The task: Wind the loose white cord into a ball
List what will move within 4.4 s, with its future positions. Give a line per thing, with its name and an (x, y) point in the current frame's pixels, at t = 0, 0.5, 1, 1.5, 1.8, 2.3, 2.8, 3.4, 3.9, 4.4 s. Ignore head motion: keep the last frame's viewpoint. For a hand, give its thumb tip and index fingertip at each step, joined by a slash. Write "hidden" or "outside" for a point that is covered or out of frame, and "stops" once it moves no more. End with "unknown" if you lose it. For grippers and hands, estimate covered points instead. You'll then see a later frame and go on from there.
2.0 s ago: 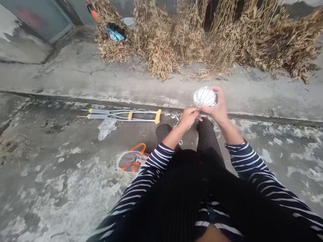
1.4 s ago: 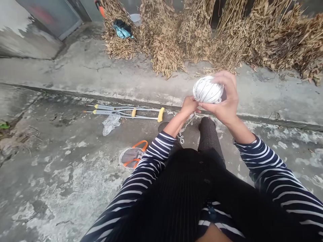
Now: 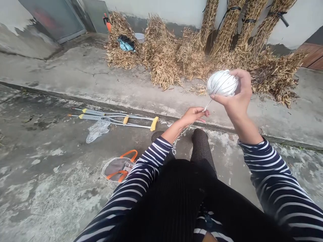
ball of white cord: (223, 84) (226, 84) (213, 93) (217, 90) (210, 94) (218, 89) (221, 88) (220, 92) (210, 107) (199, 123)
left hand: (210, 112)/(207, 115) (192, 122)/(192, 116) (204, 111)/(204, 110) (198, 120)/(198, 116) (205, 106)/(206, 110) (198, 118)/(200, 118) (202, 119)/(200, 120) (211, 133)/(208, 136) (206, 128)/(205, 134) (193, 120)/(196, 124)
right hand: (208, 96)/(226, 77) (212, 95)/(230, 74) (202, 101)/(216, 86) (205, 97)/(222, 83) (201, 102)/(214, 87) (206, 97)/(222, 84) (211, 95)/(229, 81) (209, 104)/(227, 83) (203, 114)/(210, 101) (195, 129)/(195, 117)

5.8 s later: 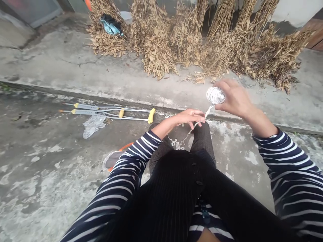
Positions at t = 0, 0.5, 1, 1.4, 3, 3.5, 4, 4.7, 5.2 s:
ball of white cord: (216, 95) (217, 91) (215, 88) (216, 71) (219, 35) (228, 31) (236, 20) (217, 83) (200, 115)
left hand: (206, 120)/(206, 118) (216, 108)/(212, 116) (203, 113)/(201, 119) (203, 86)/(205, 90) unknown
right hand: (211, 108)/(212, 86) (209, 102)/(213, 81) (210, 100)/(211, 82) (209, 83)/(212, 61) (212, 54)/(211, 14) (220, 43)/(223, 13) (225, 38)/outside (216, 94)/(214, 79) (201, 126)/(198, 100)

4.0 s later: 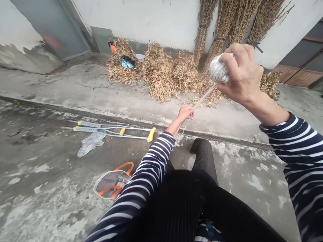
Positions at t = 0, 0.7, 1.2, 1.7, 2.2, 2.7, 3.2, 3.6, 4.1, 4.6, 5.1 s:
ball of white cord: (221, 69) (212, 107) (199, 132) (195, 142) (187, 154) (200, 141) (210, 135) (213, 135) (208, 132) (206, 122) (213, 124)
left hand: (194, 112)/(194, 113) (182, 98)/(181, 102) (187, 103)/(188, 104) (181, 123)/(182, 121) (182, 121)/(180, 118) (192, 131)/(193, 128) (196, 135)/(198, 134) (195, 132)/(197, 135) (196, 128)/(197, 131) (192, 119)/(195, 121) (188, 119)/(190, 121)
right hand: (214, 80)/(217, 61) (212, 115)/(209, 104) (200, 141)/(197, 120) (199, 152)/(188, 134) (190, 162)/(183, 148) (199, 150)/(198, 130) (212, 141)/(201, 129) (215, 140)/(203, 127) (210, 139)/(200, 122) (209, 131)/(204, 111) (215, 132)/(210, 112)

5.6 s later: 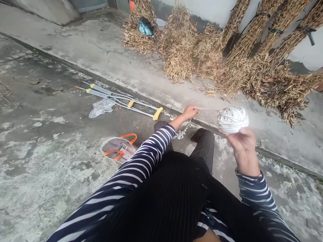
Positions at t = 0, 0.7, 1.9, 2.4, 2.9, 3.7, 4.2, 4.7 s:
ball of white cord: (233, 120) (241, 114) (222, 123) (219, 131) (219, 137) (238, 129) (235, 138) (225, 137)
left hand: (197, 111)/(198, 114) (225, 117)/(228, 112) (207, 112)/(211, 114) (194, 114)/(197, 114) (192, 117)/(194, 118) (215, 132)/(220, 124) (220, 128)/(223, 129) (215, 124)/(215, 129)
right hand: (236, 130)/(240, 104) (243, 121)/(241, 105) (226, 130)/(223, 111) (223, 136)/(219, 123) (224, 142)/(221, 128) (246, 133)/(242, 119) (240, 145)/(236, 126) (230, 144)/(227, 122)

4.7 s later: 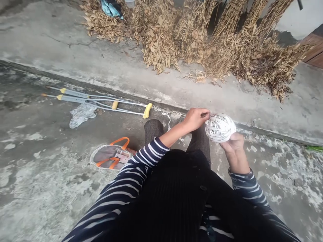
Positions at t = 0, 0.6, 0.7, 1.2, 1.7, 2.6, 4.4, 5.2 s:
ball of white cord: (220, 128) (215, 126) (215, 126) (214, 130) (215, 130) (227, 127) hidden (290, 52)
left hand: (207, 116)/(208, 120) (198, 118)/(200, 121) (196, 118)/(197, 122) (191, 114)/(191, 116) (185, 113)/(186, 115) (180, 107)/(183, 111) outside (193, 64)/(196, 65)
right hand: (226, 136)/(220, 112) (222, 131)/(214, 113) (220, 132)/(213, 113) (219, 138)/(213, 115) (220, 135)/(213, 116) (236, 134)/(226, 112) unknown

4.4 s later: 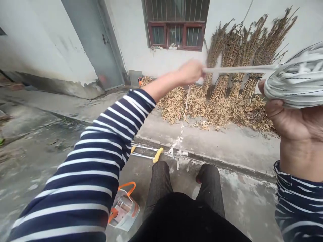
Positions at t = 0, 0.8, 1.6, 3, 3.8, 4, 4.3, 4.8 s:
ball of white cord: (299, 79) (239, 111) (230, 116) (212, 124) (208, 125) (208, 125) (210, 123) (207, 130)
left hand: (200, 73)/(202, 83) (191, 119)/(193, 119) (198, 146)/(202, 149) (196, 149)/(199, 151) (206, 135)/(206, 140) (205, 139)/(205, 143) (208, 138)/(208, 140) (202, 150)/(200, 153)

